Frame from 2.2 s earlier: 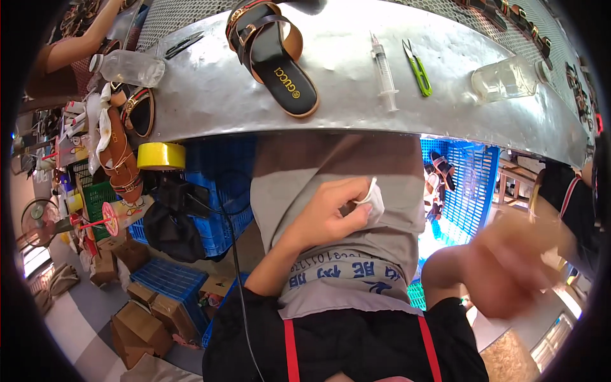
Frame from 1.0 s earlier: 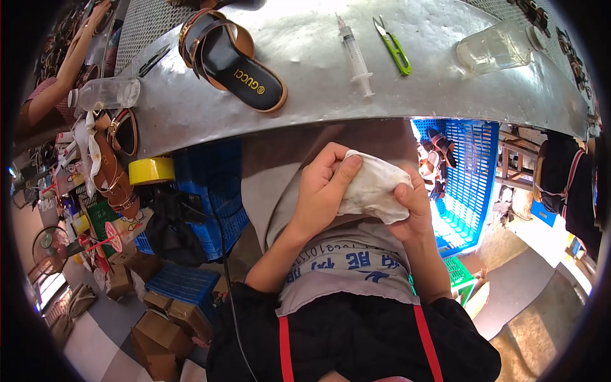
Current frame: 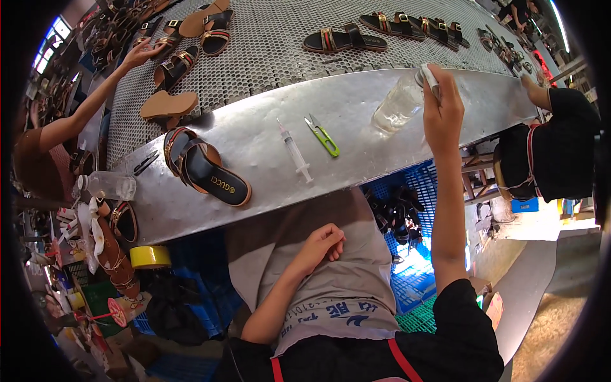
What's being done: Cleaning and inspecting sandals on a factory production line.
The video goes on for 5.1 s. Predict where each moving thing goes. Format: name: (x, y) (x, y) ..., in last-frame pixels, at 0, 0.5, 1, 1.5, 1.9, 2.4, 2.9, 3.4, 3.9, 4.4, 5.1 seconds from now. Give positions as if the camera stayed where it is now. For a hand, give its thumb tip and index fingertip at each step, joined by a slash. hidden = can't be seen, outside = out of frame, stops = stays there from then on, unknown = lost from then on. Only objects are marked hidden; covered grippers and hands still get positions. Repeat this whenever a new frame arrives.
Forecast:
white cleaning cloth: (431, 80) (445, 125) (445, 125) (448, 76) (417, 187) (275, 218) (285, 251) (289, 239) (238, 179) (253, 193) (253, 183)
clear plastic bottle: (401, 103) (428, 94) (433, 88) (414, 97) (406, 100) stops
left hand: (341, 233)/(342, 241) (342, 234)/(344, 241) (341, 231)/(343, 240) (319, 233)/(320, 237) (258, 221)/(254, 216) (245, 223)/(237, 207) (252, 228)/(256, 228) (285, 240)/(281, 237) (236, 202)/(223, 187) (254, 206)/(228, 193) (253, 208)/(232, 191)
right hand: (425, 83)/(427, 68) (464, 91)/(462, 90) (470, 79)/(476, 80) (448, 86)/(450, 75) (418, 142)/(416, 130) (267, 194)/(260, 197) (285, 241)/(276, 239) (286, 238)/(277, 231) (258, 197)/(243, 183) (275, 209)/(257, 194) (275, 208)/(258, 187)

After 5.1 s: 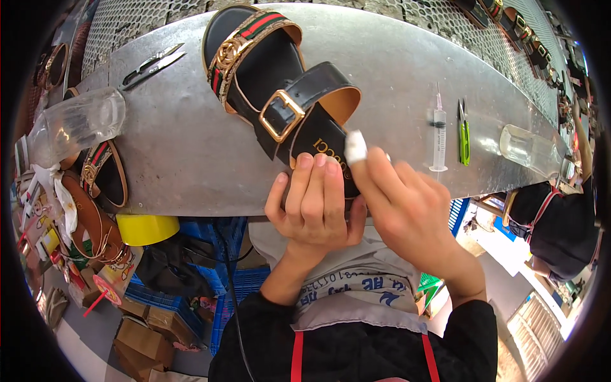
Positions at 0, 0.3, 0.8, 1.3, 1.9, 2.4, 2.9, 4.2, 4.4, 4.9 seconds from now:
black Gucci sandal: (284, 100) (284, 100) (288, 95) (286, 91) (288, 93) (289, 96) (286, 96) (290, 99) (297, 97) (280, 92)
white cleaning cloth: (355, 147) (355, 152) (361, 153) (349, 125) (345, 125) (360, 144) (352, 137) (368, 144) (408, 210) (385, 258)
left hand: (358, 195)/(331, 159) (356, 195)/(333, 157) (356, 189)/(332, 150) (358, 186)/(329, 144) (358, 184)/(327, 141) (357, 185)/(322, 141) (354, 183)/(319, 140) (350, 175)/(321, 135) (346, 168)/(319, 130) (332, 146)/(299, 117)
right hand: (380, 196)/(368, 162) (377, 197)/(363, 169) (382, 198)/(368, 174) (378, 184)/(360, 156) (372, 181)/(358, 154) (382, 189)/(366, 163) (370, 192)/(368, 168) (386, 183)/(376, 162) (414, 237)/(409, 221) (385, 259)/(376, 254)

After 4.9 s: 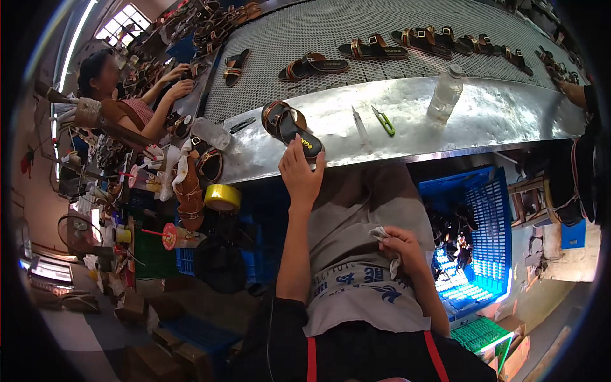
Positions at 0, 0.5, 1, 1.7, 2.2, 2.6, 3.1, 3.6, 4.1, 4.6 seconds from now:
black Gucci sandal: (290, 129) (291, 129) (292, 129) (298, 140) stops
white cleaning cloth: (385, 244) (392, 226) (403, 222) (425, 174) (374, 178) (368, 185) (379, 201) (383, 209) (401, 177) (485, 101)
left hand: (321, 155)/(298, 137) (321, 159)/(295, 141) (320, 158)/(301, 137) (291, 184)/(271, 168) (372, 176)/(374, 172) (372, 175)/(368, 175) (375, 174)/(370, 172) (379, 176)/(376, 170) (397, 209)/(402, 189) (409, 236)/(424, 225)
right hand: (384, 242)/(376, 240) (390, 216)/(381, 214) (402, 215)/(393, 215) (434, 163)/(426, 172) (375, 187)/(372, 187) (377, 191)/(374, 188) (391, 183)/(387, 189) (390, 197)/(374, 196) (402, 170)/(397, 177) (477, 92)/(477, 103)

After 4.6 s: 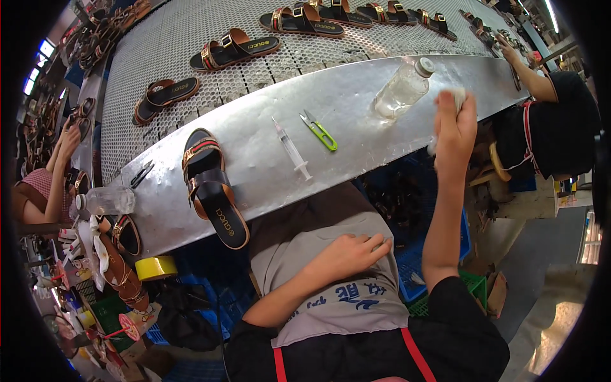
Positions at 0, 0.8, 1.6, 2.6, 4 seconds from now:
white cleaning cloth: (455, 101) (478, 85) (445, 63) (435, 71) (258, 199)
clear plastic bottle: (402, 90) (430, 79) (404, 92) (399, 91) (395, 90)
left hand: (372, 255)/(386, 241) (359, 254)/(366, 247) (215, 239)/(214, 232) (199, 250)/(195, 240) (205, 236)/(202, 225)
right hand: (447, 92)/(443, 102) (469, 74)/(466, 80) (425, 67)/(439, 56) (421, 69)/(436, 68) (279, 211)/(260, 200)

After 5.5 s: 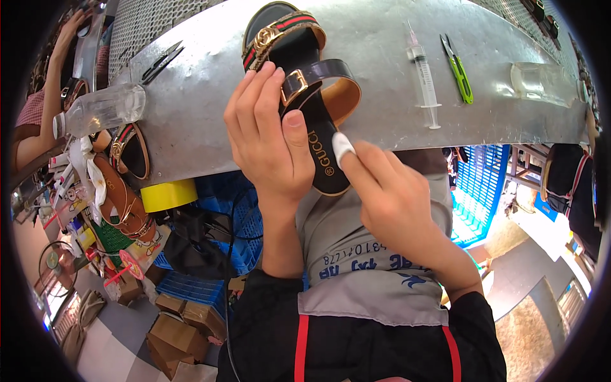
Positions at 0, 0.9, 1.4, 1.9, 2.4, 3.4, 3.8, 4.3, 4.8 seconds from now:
black Gucci sandal: (304, 95) (301, 97) (299, 97) (300, 97) (302, 96) (303, 97) (301, 97) (288, 94) (296, 91)
white cleaning cloth: (342, 147) (350, 141) (348, 139) (342, 135) (365, 164) (345, 166) (346, 187) (354, 193) (342, 188)
left hand: (295, 108)/(281, 74) (298, 107)/(283, 75) (298, 107)/(285, 74) (295, 107)/(283, 75) (296, 109)/(283, 77) (297, 107)/(285, 75) (292, 106)/(278, 75) (273, 202)/(278, 180) (263, 174)/(313, 143)
right hand: (371, 185)/(354, 158) (360, 154)/(356, 144) (359, 153)/(354, 141) (355, 148)/(350, 136) (373, 177)/(367, 167) (360, 200)/(351, 175) (370, 216)/(354, 197) (379, 218)/(363, 200) (365, 214)/(352, 199)

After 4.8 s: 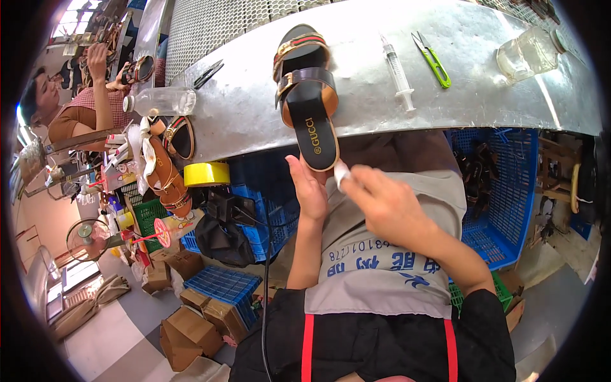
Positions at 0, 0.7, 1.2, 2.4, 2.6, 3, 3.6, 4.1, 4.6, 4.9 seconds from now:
black Gucci sandal: (306, 95) (313, 95) (316, 96) (314, 97) (321, 97) (337, 100) (328, 123) (325, 128) (320, 126) (318, 125)
white cleaning cloth: (342, 173) (373, 175) (356, 167) (366, 158) (379, 155) (439, 153) (407, 154) (400, 136) (387, 131) (386, 136)
left hand: (279, 158)/(324, 139) (292, 155)/(344, 155) (305, 155)/(346, 155) (311, 154)/(354, 169) (330, 156)/(369, 171) (380, 189)/(388, 180) (385, 158)/(386, 108) (378, 162)/(381, 106) (370, 171)/(377, 103) (369, 172)/(386, 103)
right hand: (365, 200)/(349, 181) (377, 190)/(368, 181) (367, 180)/(357, 167) (377, 170)/(368, 160) (387, 172)/(381, 157) (436, 168)/(434, 149) (412, 178)/(408, 156) (405, 172)/(400, 138) (409, 171)/(392, 138) (411, 171)/(388, 141)

